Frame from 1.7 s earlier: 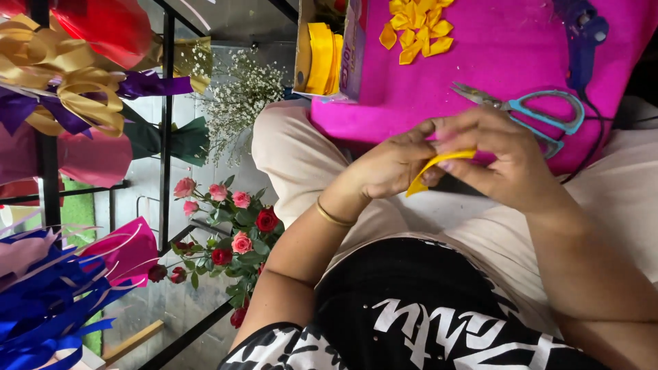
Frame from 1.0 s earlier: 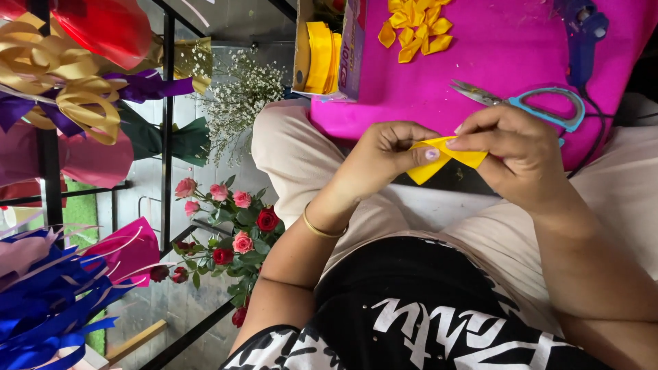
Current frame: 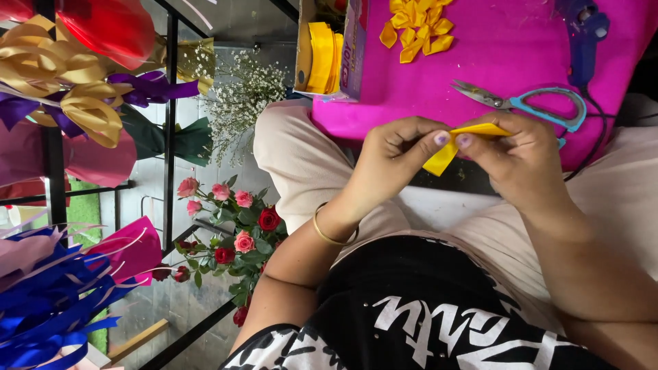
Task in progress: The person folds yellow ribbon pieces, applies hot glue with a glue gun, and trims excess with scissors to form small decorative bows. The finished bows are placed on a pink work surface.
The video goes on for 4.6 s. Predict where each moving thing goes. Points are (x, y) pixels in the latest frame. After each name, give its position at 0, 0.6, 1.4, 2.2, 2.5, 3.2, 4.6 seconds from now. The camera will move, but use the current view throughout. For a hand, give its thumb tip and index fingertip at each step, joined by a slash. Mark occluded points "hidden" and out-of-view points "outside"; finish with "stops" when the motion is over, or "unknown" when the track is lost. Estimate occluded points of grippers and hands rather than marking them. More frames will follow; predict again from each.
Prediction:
yellow ribbon piece: (454, 143) (453, 147) (451, 154) (453, 155) (454, 165) (447, 118) (450, 158)
left hand: (445, 139)/(451, 135) (442, 145)/(444, 146) (441, 145)/(451, 134) (444, 150)/(453, 143) (444, 159)/(450, 158) (430, 136)/(439, 135) (428, 160)/(435, 160)
right hand: (458, 138)/(460, 130) (462, 140)/(466, 128) (473, 145)/(448, 128) (461, 150)/(463, 137) (460, 157)/(461, 149) (470, 153)/(463, 118) (589, 69)/(649, 37)

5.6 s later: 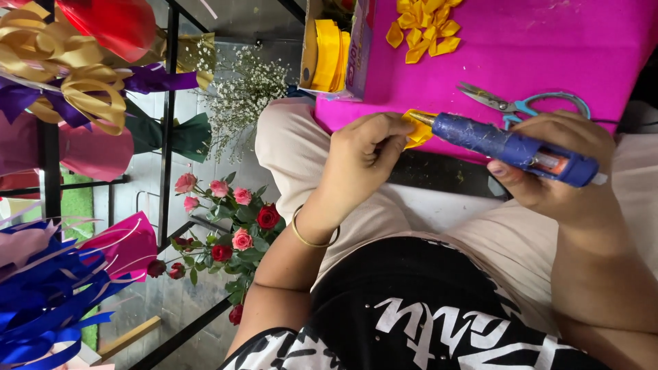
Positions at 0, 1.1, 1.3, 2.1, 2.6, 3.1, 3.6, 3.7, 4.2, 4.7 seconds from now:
yellow ribbon piece: (416, 127) (408, 121) (404, 121) (425, 142) (444, 149) (451, 161) (449, 167) (451, 167) (457, 156) (461, 166)
blue hot glue gun: (514, 149) (515, 144) (514, 144) (605, 25) (589, 36) stops
left hand: (405, 136)/(412, 129) (388, 131)/(399, 127) (386, 130)/(394, 129) (418, 145)/(400, 109) (437, 150)/(428, 118) (449, 153)/(448, 149) (448, 155)/(446, 160) (447, 156)/(448, 156) (450, 171)/(447, 165) (451, 178)/(448, 176)
right hand: (491, 164)/(515, 142) (495, 158)/(521, 140) (495, 158)/(521, 140) (584, 31)/(608, 25) (502, 139)/(486, 114) (458, 147)/(463, 155) (457, 152)/(462, 160) (459, 152)/(465, 160) (479, 170)/(476, 105) (496, 140)/(452, 125)

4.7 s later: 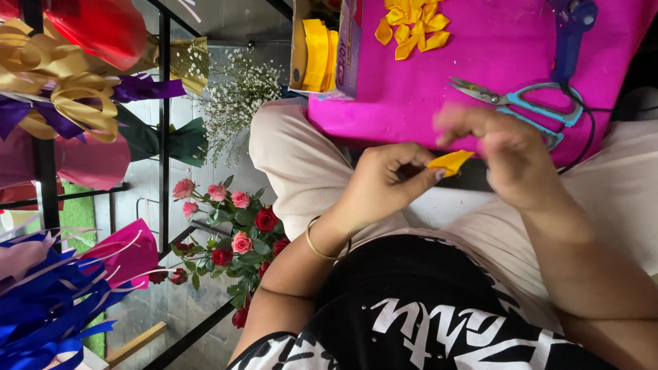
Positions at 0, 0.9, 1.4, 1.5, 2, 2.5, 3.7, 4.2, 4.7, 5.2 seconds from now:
yellow ribbon piece: (450, 162) (426, 141) (423, 140) (410, 138) (393, 125) (394, 125) (411, 135) (430, 146) (439, 152) (435, 150)
blue hot glue gun: (572, 29) (572, 29) (573, 17) (584, 10) (509, 133) (509, 133) (572, 31) stops
left hand: (441, 175)/(438, 173) (425, 142)/(428, 139) (422, 142)/(424, 141) (409, 141)/(410, 139) (391, 128)/(396, 124) (392, 127)/(397, 123) (411, 140)/(408, 138) (432, 156)/(431, 152) (441, 167)/(439, 164) (437, 158)/(434, 152)
right hand: (483, 136)/(441, 122) (645, 59)/(600, 61) (549, 26)/(566, 31) (557, 19)/(556, 26) (498, 150)/(516, 136) (497, 151)/(520, 138) (531, 94)/(578, 36) (452, 162)/(458, 153) (459, 155)/(472, 144) (460, 161)/(498, 83)

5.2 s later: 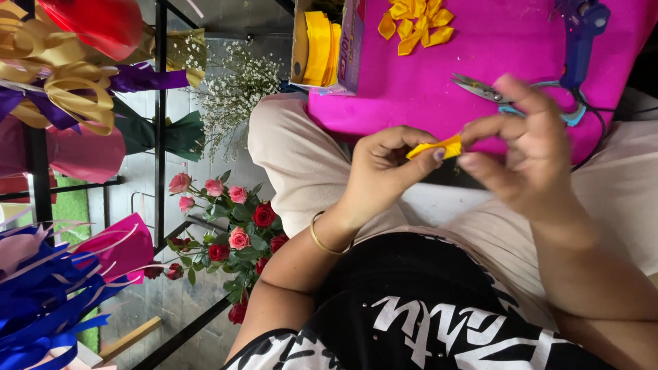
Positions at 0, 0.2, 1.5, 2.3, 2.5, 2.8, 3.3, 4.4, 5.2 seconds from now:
yellow ribbon piece: (438, 148) (430, 145) (398, 114) (402, 120) (397, 118) (407, 127) (423, 141) (440, 153) (442, 149)
blue hot glue gun: (582, 31) (582, 31) (518, 138) (519, 133) (586, 69) (621, 10) (612, 3) (606, 27) (606, 27)
left hand: (440, 156)/(437, 150) (433, 150)/(428, 145) (402, 119)/(399, 117) (405, 125)/(403, 121) (400, 123)/(395, 121) (409, 132)/(405, 120) (422, 142)/(423, 136) (443, 152)/(444, 150) (437, 158)/(435, 175)
right hand: (463, 159)/(503, 81) (642, 43)/(634, 23) (502, 159)/(522, 142) (502, 153)/(532, 143) (580, 100)/(612, 74) (595, 21)/(609, 17) (595, 25)/(619, 7) (458, 154)/(452, 157) (455, 156)/(458, 164)

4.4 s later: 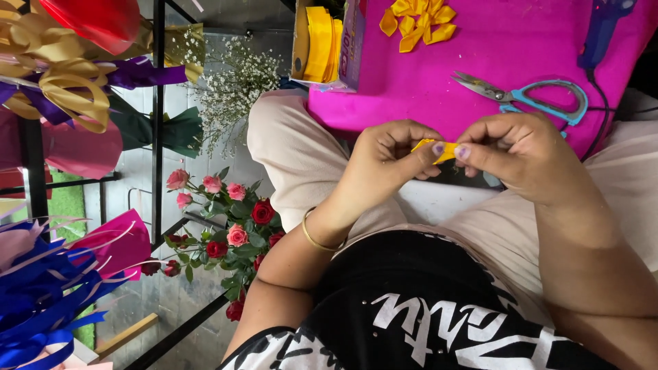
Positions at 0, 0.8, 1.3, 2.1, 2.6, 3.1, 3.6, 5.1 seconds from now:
yellow ribbon piece: (439, 150) (441, 146) (439, 149) (443, 147) (442, 148) (441, 141) (434, 149) (397, 131)
light blue handled scissors: (520, 101) (520, 101) (520, 101) (520, 101) (520, 101) (520, 101) (520, 101) (458, 165)
left hand: (441, 149)/(442, 148) (436, 155)/(433, 172) (409, 126)/(413, 146) (412, 138)/(427, 145) (429, 150)/(413, 171) (436, 154)/(442, 135) (440, 156)/(442, 148) (407, 132)/(410, 142)
right hand: (456, 151)/(451, 154) (454, 153)/(457, 161) (454, 155)/(457, 163) (458, 153)/(461, 163) (458, 153)/(458, 161) (454, 149)/(460, 160) (447, 157)/(455, 169) (474, 212)/(435, 168)

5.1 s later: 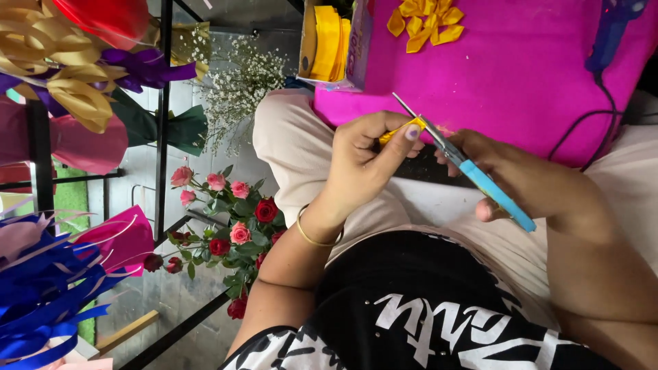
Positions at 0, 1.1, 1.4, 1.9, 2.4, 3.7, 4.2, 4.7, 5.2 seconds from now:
yellow ribbon piece: (406, 128) (406, 128) (411, 124) (433, 154) (447, 138) hidden hidden hidden hidden
light blue handled scissors: (466, 164) (482, 132) (514, 108) stops
yellow ribbon piece: hidden hidden hidden hidden hidden hidden hidden (326, 32) (451, 133)
left hand: (416, 129)/(419, 140) (414, 131)/(419, 136) (415, 135)/(424, 122) (443, 165)/(446, 110) (435, 144)/(433, 140) (340, 33)/(324, 46) (321, 59)/(324, 53) (324, 42)/(323, 46) (432, 115)/(429, 124)
right hand: (481, 211)/(441, 168) (477, 178)/(479, 146) (511, 124)/(527, 117) (450, 154)/(450, 153) (460, 137)/(467, 146) (538, 68)/(523, 110) (517, 83)/(489, 102) (508, 97)/(490, 100) (466, 127)/(461, 118)

